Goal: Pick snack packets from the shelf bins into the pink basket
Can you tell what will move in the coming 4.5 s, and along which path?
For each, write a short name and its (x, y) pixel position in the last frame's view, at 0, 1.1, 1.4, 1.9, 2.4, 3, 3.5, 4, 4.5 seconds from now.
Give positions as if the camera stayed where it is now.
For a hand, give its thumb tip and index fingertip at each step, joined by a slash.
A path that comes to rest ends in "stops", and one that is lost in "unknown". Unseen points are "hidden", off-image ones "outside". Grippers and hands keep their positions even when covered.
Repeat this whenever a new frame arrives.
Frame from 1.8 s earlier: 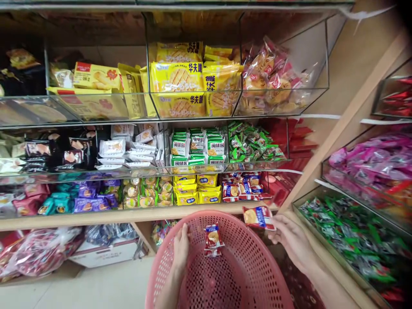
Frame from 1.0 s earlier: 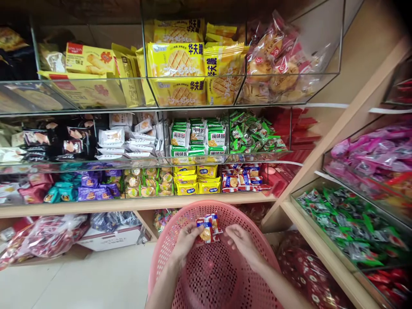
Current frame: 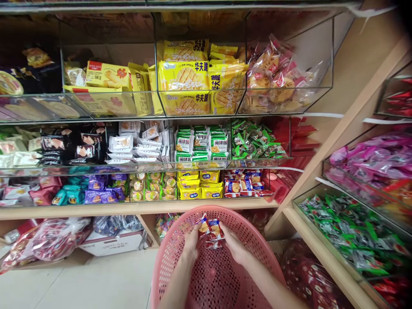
red and blue biscuit packet: (203, 226) (213, 223) (213, 223) (212, 224) (212, 224) (212, 224) (212, 224) (212, 224) hidden
red and blue biscuit packet: hidden hidden hidden hidden (238, 176) (248, 187) (218, 265) (207, 249) (211, 217)
left hand: (203, 220)/(202, 225) (214, 218)/(209, 218) (209, 216)/(210, 220) (207, 217)/(208, 222) (203, 218)/(204, 222) (200, 218)/(200, 220) (219, 255)/(223, 251) (208, 247)/(208, 236) (213, 212)/(205, 207)
right hand: (219, 221)/(214, 224) (228, 217)/(224, 216) (247, 180)/(248, 178) unknown

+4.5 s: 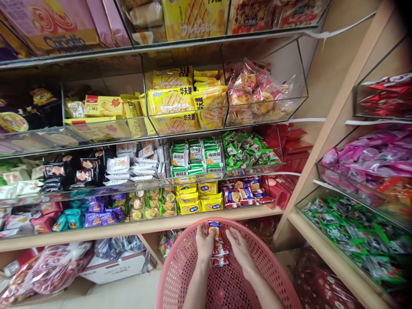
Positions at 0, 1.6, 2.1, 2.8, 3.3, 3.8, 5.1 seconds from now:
left hand: (215, 226)/(207, 221) (203, 232)/(212, 237) (208, 235)/(221, 238) (205, 238)/(216, 241) (201, 238)/(212, 240) (189, 235)/(201, 237) (187, 244)/(194, 242)

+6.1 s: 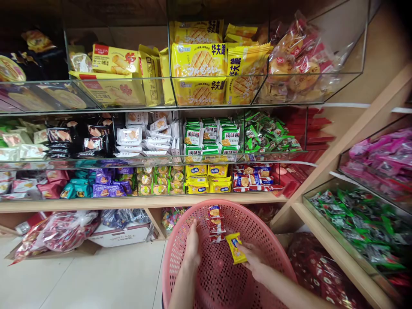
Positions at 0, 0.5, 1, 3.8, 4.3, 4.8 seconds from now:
yellow snack packet with blue logo: (236, 247) (231, 240) (229, 239) hidden hidden hidden
left hand: (197, 220)/(202, 219) (198, 221)/(203, 221) (199, 223)/(204, 223) (202, 225)/(204, 224) stops
right hand: (234, 243)/(238, 244) (230, 238)/(234, 237) (229, 236)/(232, 235) unknown

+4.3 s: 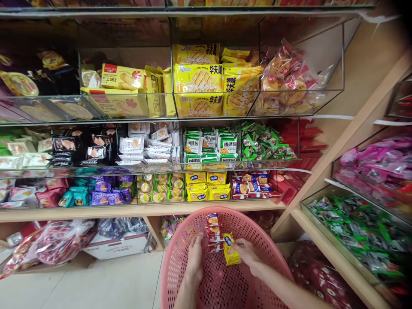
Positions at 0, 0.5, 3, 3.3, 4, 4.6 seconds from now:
yellow snack packet with blue logo: hidden hidden (214, 179) (216, 184) (237, 242) (230, 240)
right hand: (230, 242)/(232, 245) (237, 244)/(238, 252) (222, 183)/(218, 175) (223, 185)/(220, 182) (236, 243)/(241, 245) (230, 239)/(234, 242)

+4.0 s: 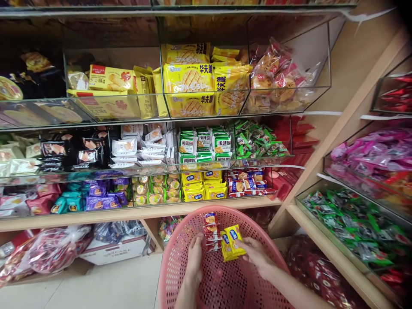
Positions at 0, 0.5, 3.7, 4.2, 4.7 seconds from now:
yellow snack packet with blue logo: (235, 240) (228, 239) stops
yellow snack packet with blue logo: hidden hidden hidden (187, 178) (206, 196)
right hand: (234, 241)/(239, 243) (228, 238)/(231, 241) (193, 188)/(188, 178) (195, 185)/(187, 180) (210, 202)/(206, 190)

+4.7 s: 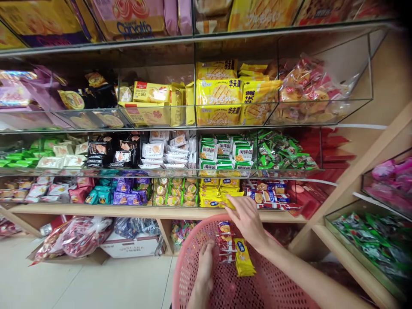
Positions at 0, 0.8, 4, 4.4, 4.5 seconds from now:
yellow snack packet with blue logo: (228, 203) (244, 245) (248, 244) hidden hidden
yellow snack packet with blue logo: hidden hidden (235, 196) (251, 244) (250, 243)
right hand: (229, 209)/(225, 197) (244, 242)/(247, 241) (242, 202)/(238, 193) (252, 243)/(252, 241) (251, 241)/(252, 240)

